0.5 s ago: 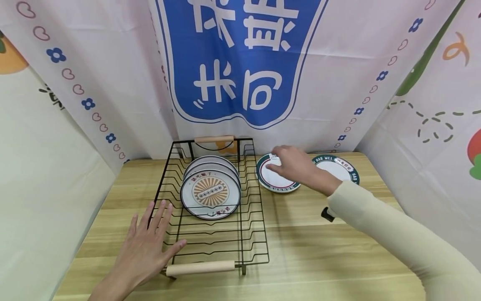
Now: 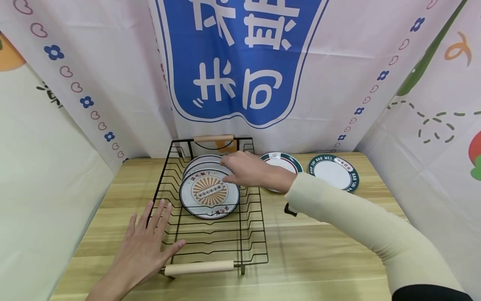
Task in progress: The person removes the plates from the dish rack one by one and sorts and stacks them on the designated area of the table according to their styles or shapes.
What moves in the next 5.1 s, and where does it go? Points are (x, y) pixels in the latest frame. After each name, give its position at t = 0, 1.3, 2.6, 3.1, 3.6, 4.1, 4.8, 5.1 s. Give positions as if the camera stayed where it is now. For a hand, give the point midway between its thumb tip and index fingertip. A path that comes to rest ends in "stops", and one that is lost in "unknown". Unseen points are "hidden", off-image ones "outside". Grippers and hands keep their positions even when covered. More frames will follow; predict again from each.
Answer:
white plate with orange sunburst: (210, 194) (210, 194) (257, 157) (307, 177) (310, 204) (302, 214) (292, 223) (290, 225)
right hand: (215, 173) (206, 182) (261, 152) (315, 174) (315, 199) (308, 207) (301, 218) (300, 222)

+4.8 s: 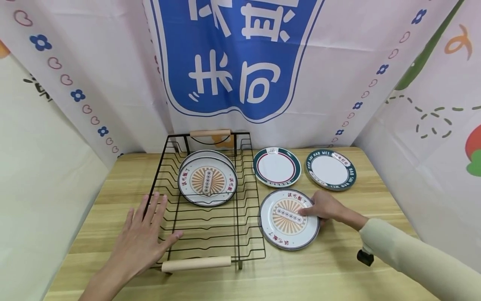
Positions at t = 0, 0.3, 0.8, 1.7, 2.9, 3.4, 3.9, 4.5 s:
white plate with orange sunburst: (207, 181) (207, 181) (207, 181) (207, 181) (207, 181) (207, 178) (213, 158) (252, 147)
right hand: (298, 214) (298, 218) (297, 201) (220, 165) (202, 168) (205, 168) (214, 148) (256, 141)

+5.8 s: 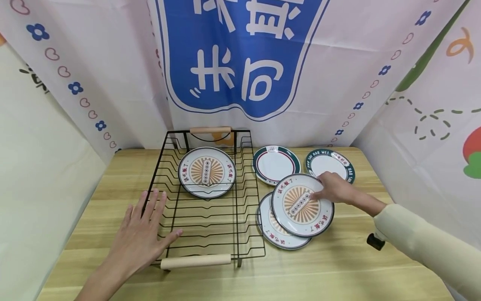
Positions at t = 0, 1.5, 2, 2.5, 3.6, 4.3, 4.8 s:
white plate with orange sunburst: (302, 205) (287, 219) stops
white plate with orange sunburst: (207, 172) (207, 172) (207, 172) (207, 172) (208, 173) (208, 171) (213, 158)
right hand: (305, 195) (297, 206) (280, 177) (239, 157) (207, 159) (211, 159) (216, 146)

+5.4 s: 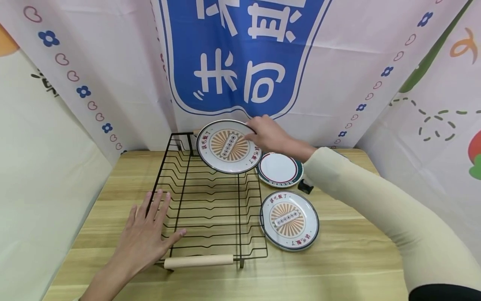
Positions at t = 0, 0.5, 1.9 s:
white plate with orange sunburst: (229, 146) (268, 146) (304, 209)
right hand: (236, 137) (278, 141) (315, 202)

